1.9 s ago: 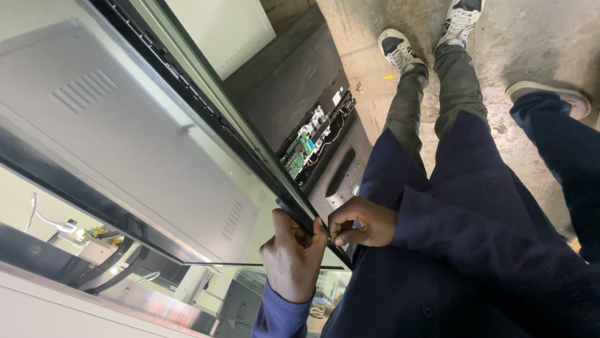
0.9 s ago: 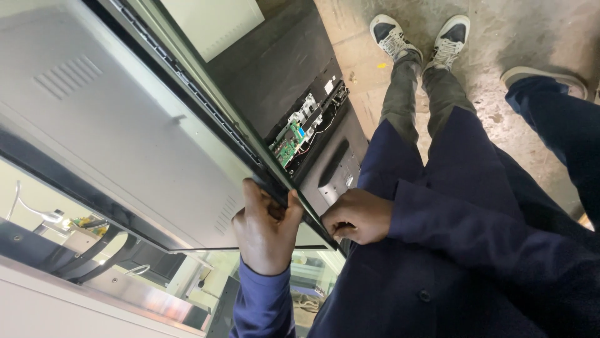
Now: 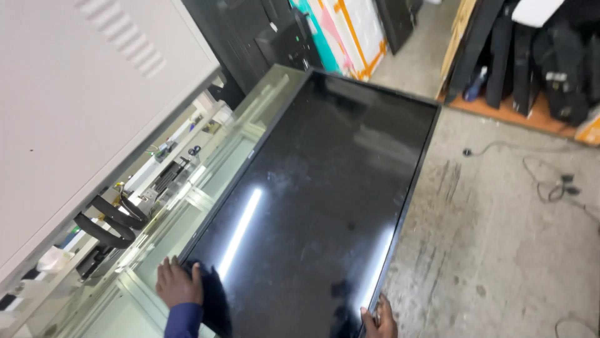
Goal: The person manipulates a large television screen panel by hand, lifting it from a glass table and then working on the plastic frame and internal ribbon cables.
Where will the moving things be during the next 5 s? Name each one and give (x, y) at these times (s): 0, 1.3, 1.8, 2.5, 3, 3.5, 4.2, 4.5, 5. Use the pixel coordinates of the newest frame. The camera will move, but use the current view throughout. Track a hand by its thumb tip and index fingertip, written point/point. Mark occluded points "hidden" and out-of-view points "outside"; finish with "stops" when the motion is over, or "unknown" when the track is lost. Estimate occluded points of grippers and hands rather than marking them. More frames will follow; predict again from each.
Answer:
large black-framed television screen panel: (307, 216) (343, 182) (339, 157) (340, 158) (367, 111) (384, 102) (405, 93) (413, 89) (418, 89)
small thin metal pry blade: hidden hidden hidden hidden (483, 147) (483, 137) (493, 133) (495, 134) (500, 137)
right hand: (366, 298)/(376, 283) (430, 159)/(430, 149) (423, 118)/(416, 116) (444, 95)/(438, 96) (491, 137)/(484, 142) (483, 128)/(480, 130) (488, 121)/(486, 125) (490, 122)/(488, 126) (491, 126)/(491, 130)

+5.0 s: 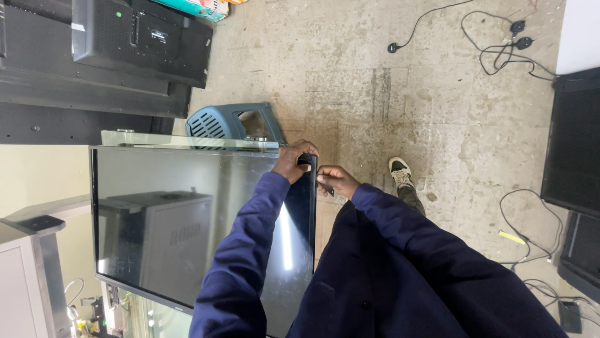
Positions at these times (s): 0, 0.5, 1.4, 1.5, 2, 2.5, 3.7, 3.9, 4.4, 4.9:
small thin metal pry blade: (328, 190) (324, 200) (324, 213) (327, 211) (322, 220) (323, 220) (326, 201) (328, 198) (323, 212) (326, 213)
right hand: (316, 179)/(317, 183) (317, 187)/(315, 190) (317, 201)/(315, 203) (318, 199)/(315, 202) (318, 204)/(319, 206) (319, 203)/(318, 203) (320, 184)/(318, 186) (319, 184)/(321, 187) (318, 199)/(317, 200) (317, 199)/(316, 201)

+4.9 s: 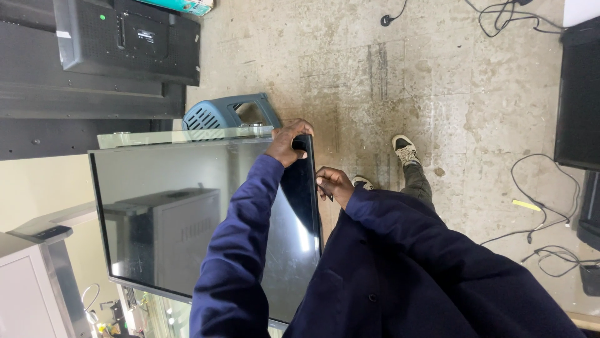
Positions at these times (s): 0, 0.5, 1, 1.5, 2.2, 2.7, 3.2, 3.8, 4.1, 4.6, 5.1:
small thin metal pry blade: (326, 193) (324, 198) (328, 197) (319, 186) (322, 191) (325, 219) (319, 215) (319, 212) (316, 201) (316, 210) (315, 214)
left hand: (310, 155)/(313, 135) (311, 154)/(313, 134) (308, 147)/(310, 131) (300, 141)/(308, 131) (315, 165)/(298, 175) (311, 179)/(302, 176) (312, 173)/(303, 174) (312, 175)/(301, 174) (312, 174)/(300, 174) (313, 190)/(302, 193) (312, 191)/(301, 194)
right hand: (316, 180)/(315, 183) (317, 185)/(317, 187) (318, 182)/(319, 184) (314, 187)/(317, 183) (312, 193)/(313, 186) (316, 204)/(312, 209) (315, 206)/(315, 210) (313, 205)/(315, 208) (314, 204)/(314, 208) (314, 211)/(314, 212) (313, 214)/(315, 218)

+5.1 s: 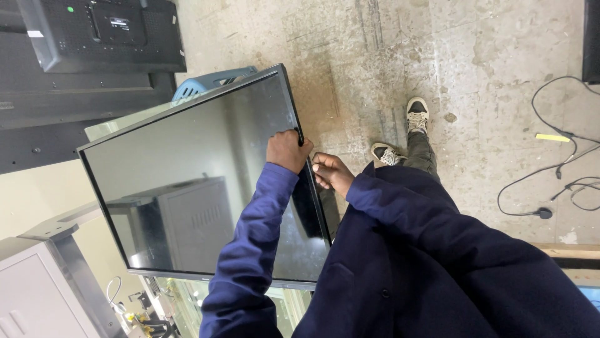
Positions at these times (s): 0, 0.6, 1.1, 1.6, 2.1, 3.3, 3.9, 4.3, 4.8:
large black-framed television screen panel: (203, 191) (202, 189) (201, 188) (202, 186) (203, 186) (195, 181) (211, 168) (210, 169) (207, 171)
small thin metal pry blade: (314, 166) (314, 169) (313, 169) (314, 172) (316, 168) hidden hidden hidden (317, 187)
left hand: (307, 142)/(296, 147) (306, 140)/(295, 145) (304, 138)/(294, 145) (303, 137)/(293, 144) (303, 137)/(292, 143) (299, 135)/(287, 146) (298, 125)/(282, 138) (312, 166)/(297, 173) (308, 166)/(295, 173)
right hand: (311, 167)/(314, 171) (312, 168)/(314, 171) (311, 170)/(313, 172) (313, 175)/(315, 177) (313, 170)/(315, 171) (306, 194)/(329, 197) (309, 194)/(328, 193) (310, 195)/(326, 191) (318, 188)/(316, 190)

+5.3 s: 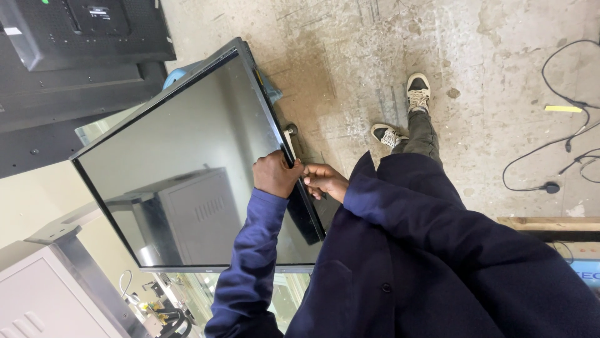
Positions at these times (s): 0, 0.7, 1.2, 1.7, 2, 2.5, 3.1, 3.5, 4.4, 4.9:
large black-framed television screen panel: (190, 175) (189, 178) (193, 179) (192, 179) (191, 178) (192, 183) (205, 194) (208, 198) (230, 190) (244, 192)
small thin metal pry blade: (305, 178) (309, 186) (311, 191) (310, 190) (311, 193) hidden hidden hidden hidden hidden
left hand: (297, 162)/(284, 170) (298, 162)/(284, 171) (298, 162)/(284, 170) (299, 162)/(284, 170) (297, 160)/(284, 168) (308, 165)/(285, 174) (344, 261)/(328, 258) (337, 259)/(328, 261) (342, 264)/(329, 261) (334, 262)/(332, 259)
right hand: (304, 182)/(302, 181) (309, 189)/(308, 191) (310, 193)/(309, 195) (310, 194)/(312, 196) (310, 195)/(311, 198) (328, 221)/(325, 223) (333, 238)/(332, 240) (330, 236)/(329, 239) (335, 249)/(332, 249) (336, 251)/(332, 252)

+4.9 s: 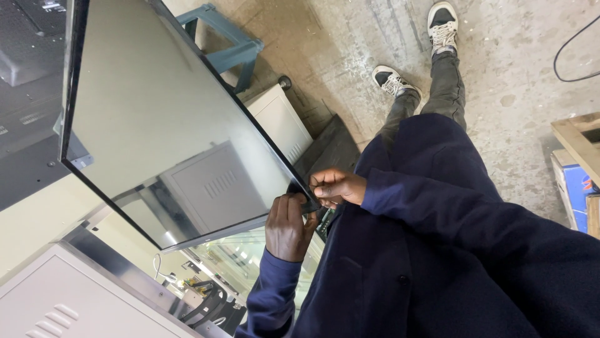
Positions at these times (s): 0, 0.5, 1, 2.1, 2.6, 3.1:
large black-framed television screen panel: (169, 141) (171, 138) (168, 132) (187, 68) (187, 66) (174, 60)
small thin metal pry blade: hidden (314, 192) (308, 180) (291, 150) (289, 142) (280, 132)
left hand: (309, 206)/(305, 202) (306, 210)/(304, 205) (315, 220)/(300, 203) (308, 171)/(294, 191) (307, 175)/(294, 193) (287, 191)/(281, 198)
right hand: (317, 193)/(314, 195) (315, 193)/(313, 199) (308, 180)/(307, 183) (295, 150)/(302, 157) (290, 137)/(300, 151) (283, 130)/(292, 142)

